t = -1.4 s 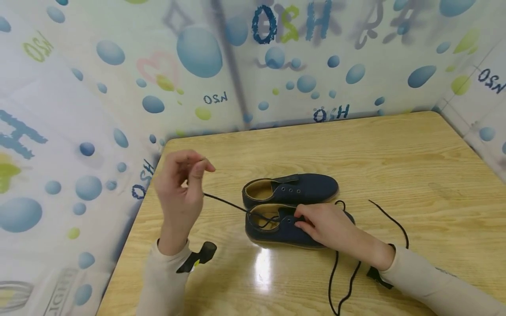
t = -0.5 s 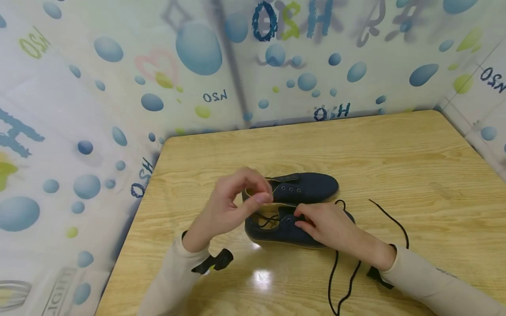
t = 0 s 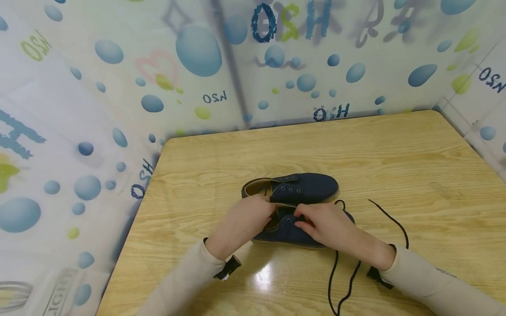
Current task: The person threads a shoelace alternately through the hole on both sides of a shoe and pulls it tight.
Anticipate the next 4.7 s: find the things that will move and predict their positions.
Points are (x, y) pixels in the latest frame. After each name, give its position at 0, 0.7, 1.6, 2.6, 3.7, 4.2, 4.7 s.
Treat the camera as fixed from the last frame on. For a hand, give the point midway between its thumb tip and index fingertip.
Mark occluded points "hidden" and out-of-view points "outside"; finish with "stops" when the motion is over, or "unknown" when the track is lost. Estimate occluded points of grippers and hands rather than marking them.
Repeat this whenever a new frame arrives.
black shoelace: (274, 211) (275, 215) hidden hidden (266, 201) hidden hidden
left hand: (265, 217) (268, 215) (279, 207) (289, 209) (263, 228) (269, 213) (270, 219)
right hand: (291, 223) (291, 221) (290, 204) (291, 213) stops

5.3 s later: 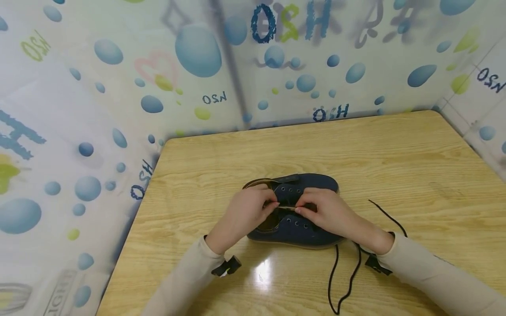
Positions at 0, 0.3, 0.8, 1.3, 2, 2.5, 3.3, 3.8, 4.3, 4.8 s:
left hand: (273, 206) (269, 205) (264, 223) (274, 225) (269, 226) (283, 215) (275, 215) (268, 215) (279, 210) (274, 214)
right hand: (290, 212) (291, 211) (290, 211) (290, 212) (309, 194) (349, 202) (310, 223) (308, 218) (299, 217) (303, 217)

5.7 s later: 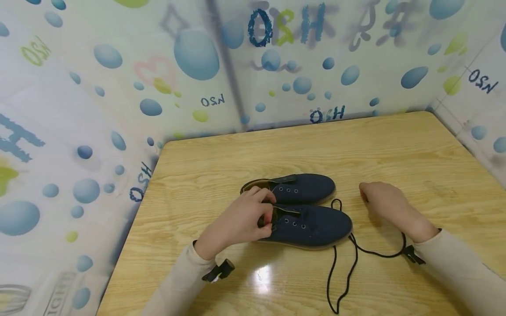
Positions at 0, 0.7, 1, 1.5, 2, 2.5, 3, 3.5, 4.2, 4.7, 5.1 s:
navy canvas shoe: (289, 189) (289, 189) (289, 189) (292, 191) (292, 194) (294, 193) (296, 194) (299, 194) (299, 196) stops
left hand: (264, 226) (271, 198) (280, 195) (289, 192) (285, 178) (291, 194) (291, 195) (290, 196) (297, 196) (296, 191) (299, 189)
right hand: (362, 199) (325, 187) (305, 192) (296, 193) (300, 185) (295, 191) (295, 191) (296, 191) (296, 192) (297, 193) (300, 194)

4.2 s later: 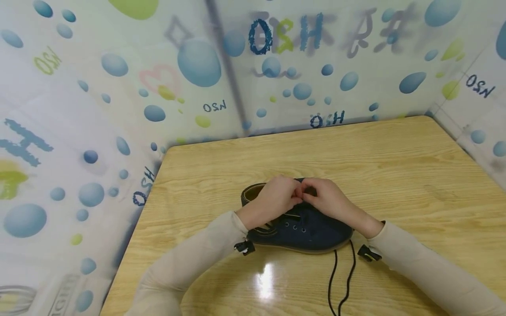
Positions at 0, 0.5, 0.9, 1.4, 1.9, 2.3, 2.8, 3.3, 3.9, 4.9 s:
navy canvas shoe: (299, 199) (295, 197) (295, 199) (290, 195) (288, 195) (286, 196) (289, 196) (292, 197) (293, 198) (289, 196)
left hand: (297, 200) (296, 194) (299, 192) (282, 151) (283, 153) (273, 137) (285, 185) (286, 179) (289, 179) (285, 181)
right hand: (296, 196) (297, 197) (300, 198) (299, 196) (292, 183) stops

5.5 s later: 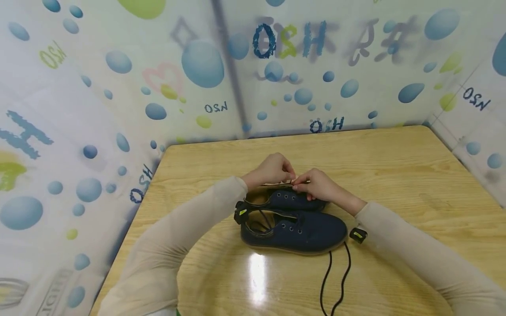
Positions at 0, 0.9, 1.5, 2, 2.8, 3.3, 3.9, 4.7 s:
left hand: (291, 176) (287, 123) (293, 165) (282, 166) (276, 196) (276, 190) (278, 196) (265, 188)
right hand: (289, 187) (289, 186) (287, 164) (291, 179) (282, 185) (288, 202) (283, 202) (287, 198)

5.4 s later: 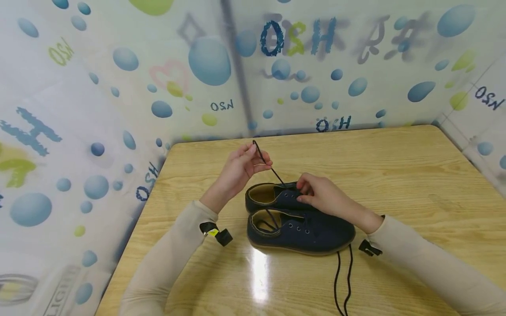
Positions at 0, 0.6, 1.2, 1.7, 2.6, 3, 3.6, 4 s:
navy canvas shoe: (290, 197) (291, 196) (292, 196) (296, 195) (303, 196) stops
black shoelace: (268, 164) (258, 168) (348, 278) (335, 173) (298, 171) (295, 163) stops
left hand: (253, 149) (236, 139) (267, 186) (270, 199) (305, 192) (281, 158) (281, 155) (279, 171)
right hand: (294, 194) (294, 196) (298, 195) (314, 160) (288, 159) (292, 163) (279, 194) (296, 171)

